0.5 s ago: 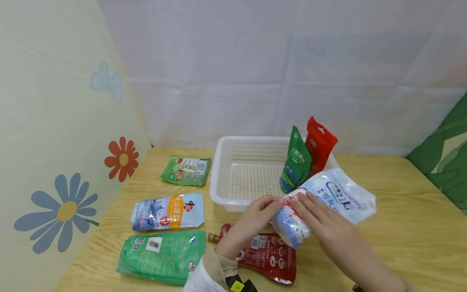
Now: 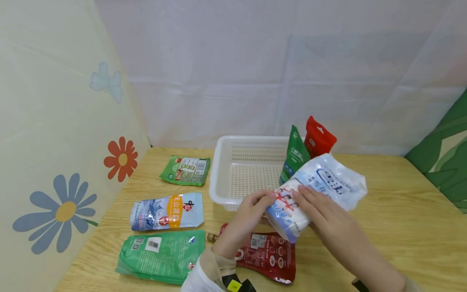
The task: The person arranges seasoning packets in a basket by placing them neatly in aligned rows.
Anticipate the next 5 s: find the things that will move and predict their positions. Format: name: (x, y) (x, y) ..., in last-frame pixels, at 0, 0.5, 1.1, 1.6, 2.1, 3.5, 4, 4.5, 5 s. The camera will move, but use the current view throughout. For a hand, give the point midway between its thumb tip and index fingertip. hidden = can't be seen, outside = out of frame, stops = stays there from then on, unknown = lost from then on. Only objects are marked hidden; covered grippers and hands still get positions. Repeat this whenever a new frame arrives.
white and pale blue salt pouch: (317, 193) (298, 171) (309, 175) (312, 176) (312, 181) (307, 154) (282, 151) (274, 163) (277, 164)
left hand: (287, 196) (272, 183) (277, 185) (278, 185) (276, 184) (266, 197) (259, 205) stops
right hand: (310, 208) (321, 196) (322, 183) (322, 182) (320, 186) (318, 157) (299, 158) (292, 167) (294, 167)

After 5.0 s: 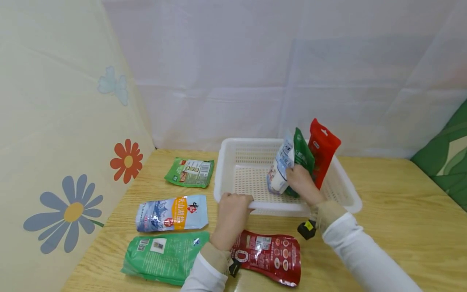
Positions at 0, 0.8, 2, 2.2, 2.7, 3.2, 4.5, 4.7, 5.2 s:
left hand: (264, 205) (263, 205) (264, 205) (263, 206) (265, 206) (265, 205) (176, 217) stops
right hand: (298, 169) (296, 166) (311, 200) (316, 210) (322, 211) stops

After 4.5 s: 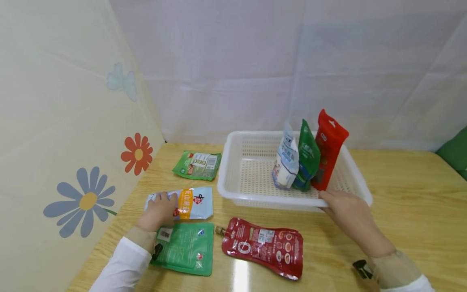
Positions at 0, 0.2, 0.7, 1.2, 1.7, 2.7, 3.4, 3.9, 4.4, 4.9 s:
blue salt pouch with orange stripe: (180, 204) (180, 204) (181, 204) (181, 205) (182, 201) (180, 183) (179, 170) (220, 190) (255, 198) (263, 202)
left hand: (182, 209) (181, 207) (182, 208) (182, 208) (181, 205) (177, 196) (187, 183) (228, 200) (254, 212) (259, 208)
right hand: (329, 204) (329, 204) (329, 204) (329, 204) (328, 204) (326, 204) (326, 203) (321, 204) (282, 200) (283, 199)

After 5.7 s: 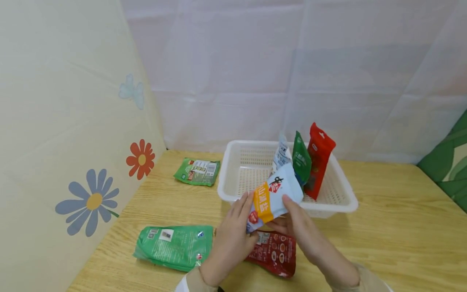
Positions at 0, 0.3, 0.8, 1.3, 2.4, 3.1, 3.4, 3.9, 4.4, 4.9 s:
blue salt pouch with orange stripe: (266, 202) (266, 200) (239, 184) (229, 164) (252, 157) (258, 165) (260, 164) (263, 164) (267, 165) (269, 163)
left hand: (264, 212) (268, 210) (251, 195) (246, 176) (264, 162) (267, 165) (270, 167) (273, 171) (275, 172) (277, 170)
right hand: (287, 193) (284, 195) (287, 199) (303, 211) (304, 217) stops

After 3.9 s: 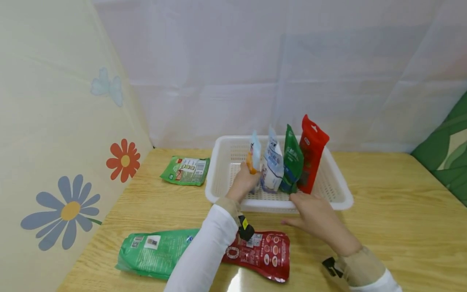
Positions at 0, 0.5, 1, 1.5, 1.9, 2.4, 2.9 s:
blue salt pouch with orange stripe: (254, 161) (258, 162) (260, 161) (262, 160) (264, 160) (262, 160) hidden

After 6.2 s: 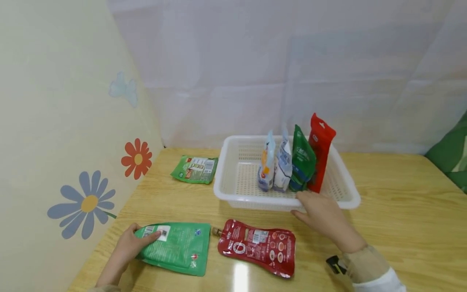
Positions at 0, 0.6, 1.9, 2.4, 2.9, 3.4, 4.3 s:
large light green pouch with QR label: (172, 247) (168, 237) (224, 234) (238, 229) (251, 217) (264, 211) (262, 229)
left hand: (162, 234) (152, 228) (203, 219) (215, 214) (225, 209) (236, 214) (277, 244)
right hand: (304, 210) (304, 210) (303, 208) (289, 211) unknown

